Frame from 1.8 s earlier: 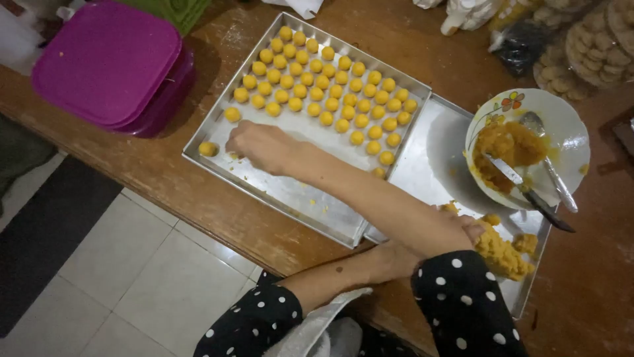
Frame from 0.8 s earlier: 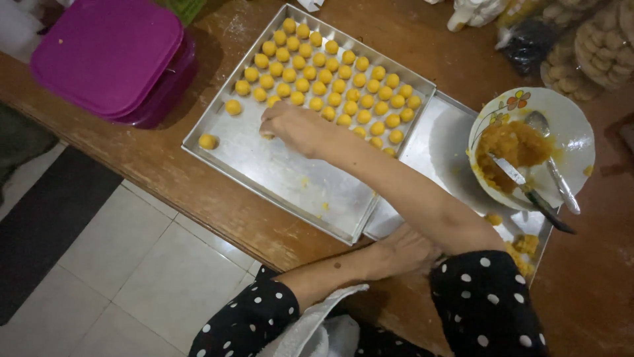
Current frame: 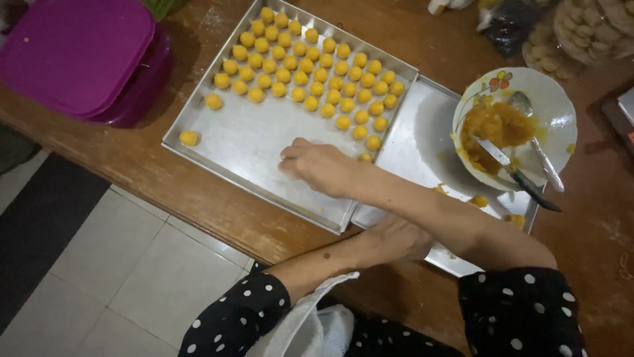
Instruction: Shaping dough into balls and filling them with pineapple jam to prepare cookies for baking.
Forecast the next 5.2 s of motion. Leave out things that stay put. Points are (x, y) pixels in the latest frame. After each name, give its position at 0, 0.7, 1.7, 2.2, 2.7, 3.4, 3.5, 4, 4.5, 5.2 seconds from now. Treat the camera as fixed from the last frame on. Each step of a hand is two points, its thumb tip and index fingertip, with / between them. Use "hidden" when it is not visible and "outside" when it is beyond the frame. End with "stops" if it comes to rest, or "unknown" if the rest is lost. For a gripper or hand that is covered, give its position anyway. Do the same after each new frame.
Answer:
small yellow dough ball: hidden hidden (338, 178) (337, 199) (495, 211) (483, 204) (480, 206) (486, 218) (483, 217) (499, 219)
left hand: (435, 230)/(438, 224) (436, 234)/(437, 232) (432, 238)/(428, 235) (462, 237)/(469, 217) (490, 215)/(510, 194) (470, 201)/(482, 186) (467, 201)/(486, 185) (478, 215)/(501, 196) (482, 218)/(498, 195) (504, 228)/(519, 199)
right hand: (297, 173)/(290, 174) (321, 190)/(313, 193) (336, 175)/(342, 176) (347, 208)/(345, 208) (482, 217)/(497, 204) (487, 219)/(513, 198) (488, 216)/(504, 205) (485, 228)/(504, 209) (495, 228)/(506, 218) (505, 224)/(510, 219)

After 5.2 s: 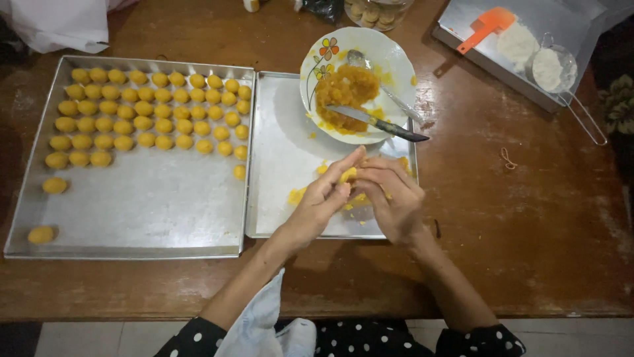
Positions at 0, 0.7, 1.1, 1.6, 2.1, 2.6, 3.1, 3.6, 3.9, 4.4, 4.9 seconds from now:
small yellow dough ball: (348, 176) (329, 162) (331, 162) (321, 162) (321, 157) (325, 161) (330, 159) (324, 157) (307, 152) (307, 156) (301, 154)
black-handled knife: (376, 122) (376, 122) (376, 122) (376, 122) (376, 122) (376, 122) (376, 122) (376, 122) (371, 120) (376, 115) (373, 141)
left hand: (350, 183)/(360, 149) (331, 167)/(334, 142) (328, 167)/(335, 141) (320, 164)/(323, 133) (318, 161)/(322, 129) (316, 164)/(322, 135) (319, 161)/(316, 126) (313, 155)/(321, 132) (303, 149)/(308, 133) (311, 154)/(311, 138) (305, 150)/(308, 137)
right hand: (354, 178)/(355, 171) (357, 180)/(357, 175) (335, 167)/(335, 158) (321, 161)/(326, 142) (322, 161)/(325, 143) (325, 162)/(324, 143) (329, 157)/(326, 152) (343, 157)/(336, 130) (374, 130)/(372, 118) (406, 131)/(378, 123) (389, 150)/(382, 149)

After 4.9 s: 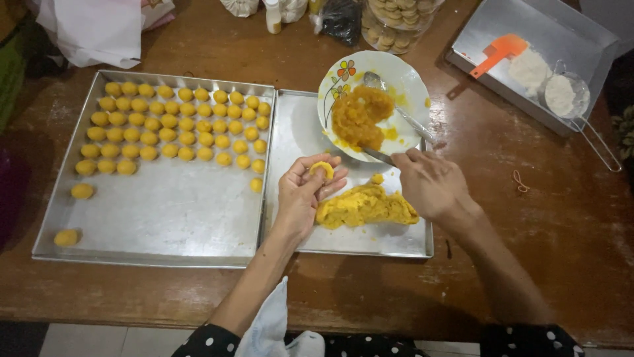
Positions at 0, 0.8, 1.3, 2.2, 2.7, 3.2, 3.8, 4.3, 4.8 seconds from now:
small yellow dough ball: (321, 172) (324, 172) (317, 168) (323, 165) (325, 166) (344, 186) (356, 192) (361, 196) (354, 204)
black-handled knife: (390, 161) (388, 157) (386, 169) (368, 170) (367, 138) (378, 147) stops
left hand: (325, 168)/(328, 156) (327, 169)/(331, 157) (317, 166)/(320, 156) (318, 174)/(324, 151) (324, 172)/(327, 153) (341, 185)/(346, 163) (349, 190)/(351, 175) (356, 194)/(357, 179) (355, 190)/(361, 192)
right hand: (406, 171)/(399, 169) (405, 163)/(395, 161) (398, 167)/(381, 159) (386, 176)/(374, 174) (381, 153)/(371, 152) (347, 194)/(343, 182) (367, 198)/(364, 190) (369, 201)/(366, 187) (356, 209)/(357, 201)

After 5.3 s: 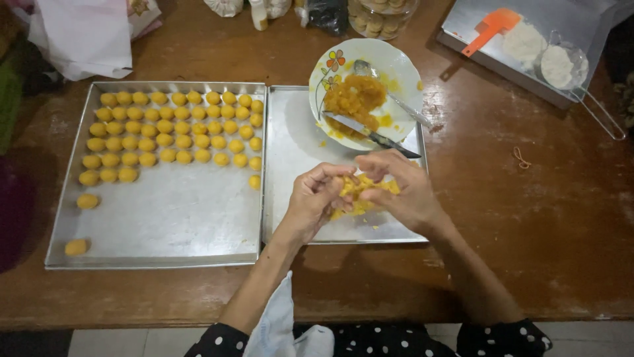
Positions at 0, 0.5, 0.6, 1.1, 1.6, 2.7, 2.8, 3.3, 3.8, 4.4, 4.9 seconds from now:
small yellow dough ball: (348, 186) (337, 177) (338, 178) (344, 182) (348, 179) (352, 177) (353, 179) (352, 184) (351, 188) hidden hidden
left hand: (344, 179)/(351, 170) (342, 182)/(344, 160) (343, 183)/(343, 163) (340, 181)/(346, 156) (348, 186)/(352, 158) (348, 182)/(354, 161) (348, 183)/(355, 163) (354, 190)/(357, 168) (350, 188)/(353, 171) (306, 162)/(350, 152) (286, 155)/(338, 135)
right hand: (357, 197)/(358, 160) (364, 200)/(362, 185) (365, 197)/(363, 189) (363, 193)/(367, 184) (372, 186)/(369, 177) (380, 184)/(376, 185) (384, 177)/(378, 177) (356, 189)/(356, 187) (349, 199)/(344, 183) (337, 205)/(333, 161) (323, 282)/(294, 215)

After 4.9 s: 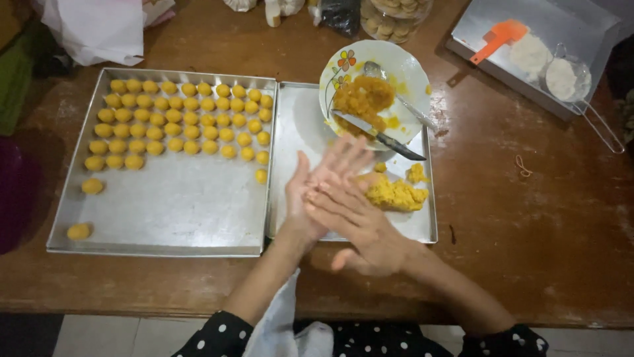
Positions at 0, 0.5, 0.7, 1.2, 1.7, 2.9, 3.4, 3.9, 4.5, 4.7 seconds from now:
small yellow dough ball: hidden (319, 186) (319, 188) (319, 191) (319, 194) (355, 172) (351, 174) (357, 172) (355, 180) (359, 175)
left hand: (298, 150)/(349, 133) (274, 136)/(329, 114) (297, 139)/(352, 123) (295, 137)/(343, 126) (285, 137)/(327, 119) (348, 168)/(368, 154) (340, 163)/(362, 160) (337, 159)/(371, 163) (342, 168)/(353, 178) (356, 173)/(373, 159)
right hand: (331, 276)/(304, 209) (335, 255)/(316, 190) (321, 232)/(311, 176) (329, 250)/(303, 198) (368, 221)/(321, 199) (349, 203)/(355, 152) (346, 193)/(347, 154) (355, 183)/(353, 156) (349, 195)/(348, 163) (353, 187)/(356, 168)

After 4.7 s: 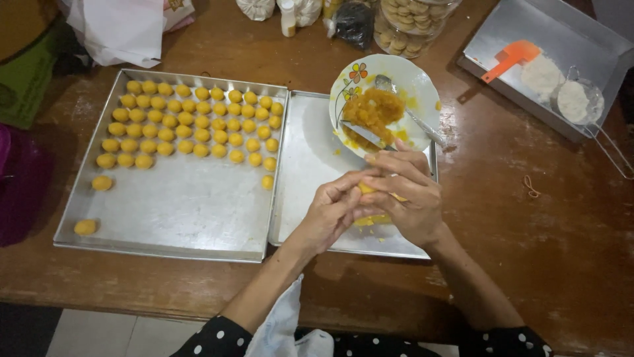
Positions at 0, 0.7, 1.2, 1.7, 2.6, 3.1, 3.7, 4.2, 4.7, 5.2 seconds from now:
small yellow dough ball: (366, 187) (362, 193) (362, 191) (360, 187) (348, 185) (335, 194) (321, 203) (317, 192) (324, 200) hidden
left hand: (363, 185)/(380, 172) (359, 183)/(376, 177) (364, 191)/(376, 178) (359, 190)/(369, 171) (320, 163)/(365, 154) (296, 151)/(347, 134) (325, 159)/(349, 149) (320, 147)/(347, 129) (324, 152)/(357, 144) (292, 143)/(332, 126)
right hand: (359, 199)/(363, 180) (359, 208)/(358, 183) (362, 199)/(360, 187) (390, 179)/(379, 175) (347, 220)/(341, 172) (321, 296)/(295, 228) (414, 345)/(388, 352) outside outside (303, 271)/(285, 207)

